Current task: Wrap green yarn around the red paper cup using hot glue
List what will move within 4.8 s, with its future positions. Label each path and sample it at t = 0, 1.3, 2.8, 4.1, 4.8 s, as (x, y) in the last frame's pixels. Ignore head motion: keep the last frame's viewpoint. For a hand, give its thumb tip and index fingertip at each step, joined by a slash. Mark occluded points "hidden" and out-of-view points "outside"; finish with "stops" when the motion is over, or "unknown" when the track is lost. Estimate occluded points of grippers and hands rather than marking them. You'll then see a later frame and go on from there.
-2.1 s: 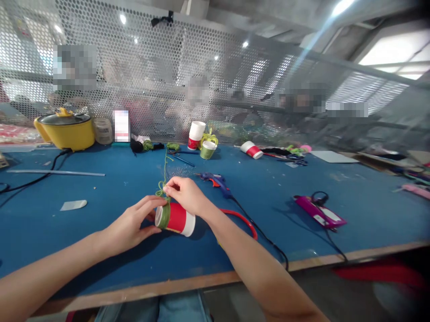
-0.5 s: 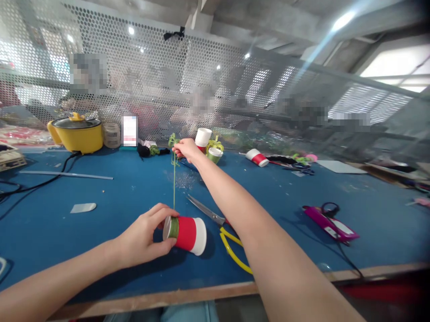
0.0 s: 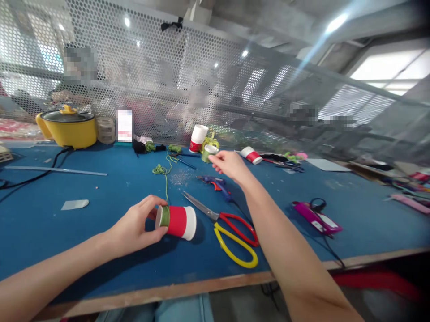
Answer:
red and white paper cup: (176, 221) (169, 210) stops
blue hot glue gun: (217, 184) (199, 190) (199, 194) (200, 196) (201, 199)
left hand: (163, 227)/(167, 208) (156, 216)/(162, 199) (157, 217)/(164, 201) (158, 216)/(164, 200) (157, 215)/(163, 198)
right hand: (209, 159)/(211, 167) (195, 203)/(196, 206) (195, 203)/(194, 206) (196, 205)/(197, 209) (198, 209)/(197, 213)

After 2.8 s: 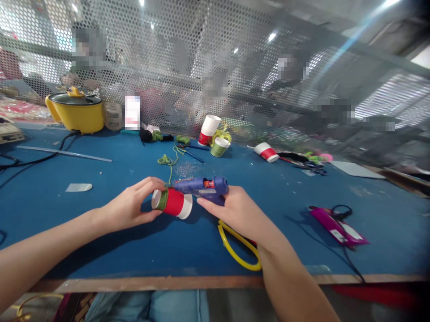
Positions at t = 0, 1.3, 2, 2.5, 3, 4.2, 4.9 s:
blue hot glue gun: (205, 188) (206, 190) (207, 194) (207, 194) (204, 188) hidden (224, 180)
right hand: (200, 198)/(199, 200) (202, 199)/(202, 204) (203, 204)/(202, 208) (202, 203)/(202, 207) (199, 197)/(198, 199) (193, 168)/(192, 181) (173, 172)/(174, 181)

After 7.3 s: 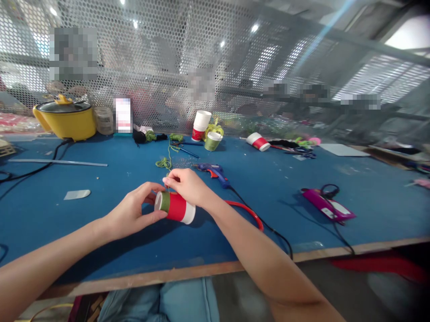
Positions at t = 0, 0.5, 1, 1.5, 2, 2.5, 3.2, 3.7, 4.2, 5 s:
red and white paper cup: (175, 207) (178, 210) (179, 215) (178, 213) (172, 203) (169, 196) stops
blue hot glue gun: (215, 173) (215, 173) (215, 173) (215, 173) (212, 171) (206, 161) (197, 177) (196, 183) (196, 181) (196, 178)
left hand: (164, 212)/(166, 193) (163, 219)/(170, 198) (163, 222)/(178, 199) (162, 222)/(172, 199) (158, 209)/(166, 191) (155, 201)/(164, 188) (155, 199)/(162, 184) (155, 199)/(161, 183) (155, 199)/(161, 184) (156, 200)/(163, 188)
right hand: (164, 180)/(169, 188) (165, 183)/(172, 190) (163, 179)/(167, 188) (177, 167)/(182, 177) (217, 178)/(218, 178) (203, 173)/(202, 174) (192, 189)/(192, 192) (193, 194)/(197, 198) (194, 193)/(196, 196) (193, 190)/(191, 189)

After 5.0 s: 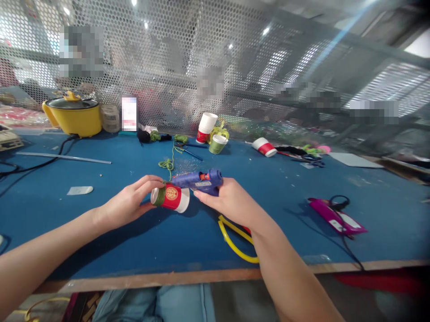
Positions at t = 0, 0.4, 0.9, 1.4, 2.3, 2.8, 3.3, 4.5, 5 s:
red and white paper cup: (170, 197) (169, 197) (169, 196) (170, 197) (171, 195) (176, 203) (175, 204) (177, 207) (176, 210)
blue hot glue gun: (201, 181) (201, 185) (199, 187) (199, 180) (211, 173) (217, 176) stops
left hand: (158, 200)/(165, 189) (157, 201)/(163, 187) (156, 200)/(162, 186) (157, 201)/(165, 189) (157, 201)/(165, 188) (158, 204)/(171, 198) (161, 210)/(168, 193) (166, 220)/(171, 193) (167, 215)/(168, 196)
right hand: (196, 192)/(193, 191) (196, 196)/(197, 198) (196, 198)/(199, 202) (193, 190)/(192, 190) (212, 170)/(216, 180) (160, 173)/(165, 189) (173, 163)/(177, 171) (165, 174)/(170, 183) (165, 177)/(171, 186)

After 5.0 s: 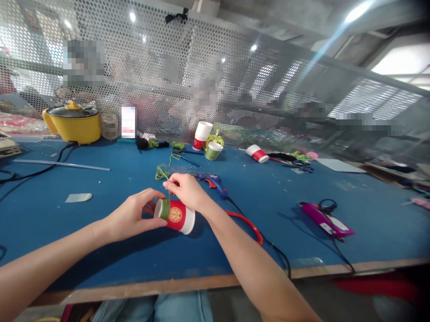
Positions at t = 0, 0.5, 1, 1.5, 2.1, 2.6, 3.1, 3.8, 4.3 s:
red and white paper cup: (175, 216) (175, 215) (176, 219) (173, 214) (171, 206) (167, 204) (166, 204) (169, 207) (169, 208)
blue hot glue gun: (215, 182) (215, 182) (215, 182) (215, 182) (214, 165) (204, 190) (197, 199) (197, 195) (199, 196)
left hand: (166, 221)/(166, 202) (164, 223)/(168, 202) (161, 228)/(172, 205) (159, 221)/(166, 201) (154, 211)/(165, 197) (154, 206)/(163, 194) (153, 207)/(162, 194) (154, 207)/(165, 197) (154, 207)/(165, 198)
right hand: (164, 183)/(169, 192) (162, 187)/(170, 194) (154, 183)/(162, 189) (214, 176)/(215, 177) (210, 181)/(212, 182) (198, 201)/(198, 203) (195, 208)/(203, 212) stops

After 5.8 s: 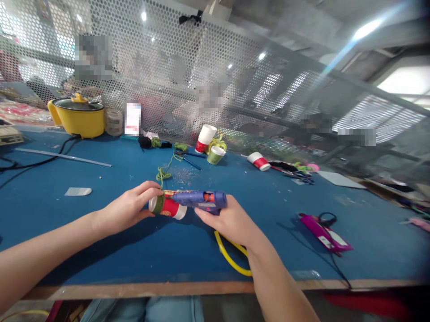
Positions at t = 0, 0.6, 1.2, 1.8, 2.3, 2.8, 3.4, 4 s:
green yarn strand: (164, 175) (164, 175) (164, 175) (164, 172) (171, 181) (172, 183) (174, 170) (174, 174)
blue hot glue gun: (202, 200) (199, 193) (211, 178) (217, 185) stops
left hand: (153, 208)/(164, 196) (154, 208)/(165, 202) (151, 209)/(163, 199) (153, 210)/(166, 202) (155, 213)/(165, 197) (155, 213)/(166, 199) (160, 209)/(163, 191) (159, 217)/(166, 199)
right hand: (197, 210)/(198, 214) (195, 203)/(196, 207) (213, 179)/(214, 189) (158, 181)/(163, 190) (169, 170)/(172, 179) (165, 175)/(168, 185) (161, 184)/(166, 192) (163, 184)/(169, 192)

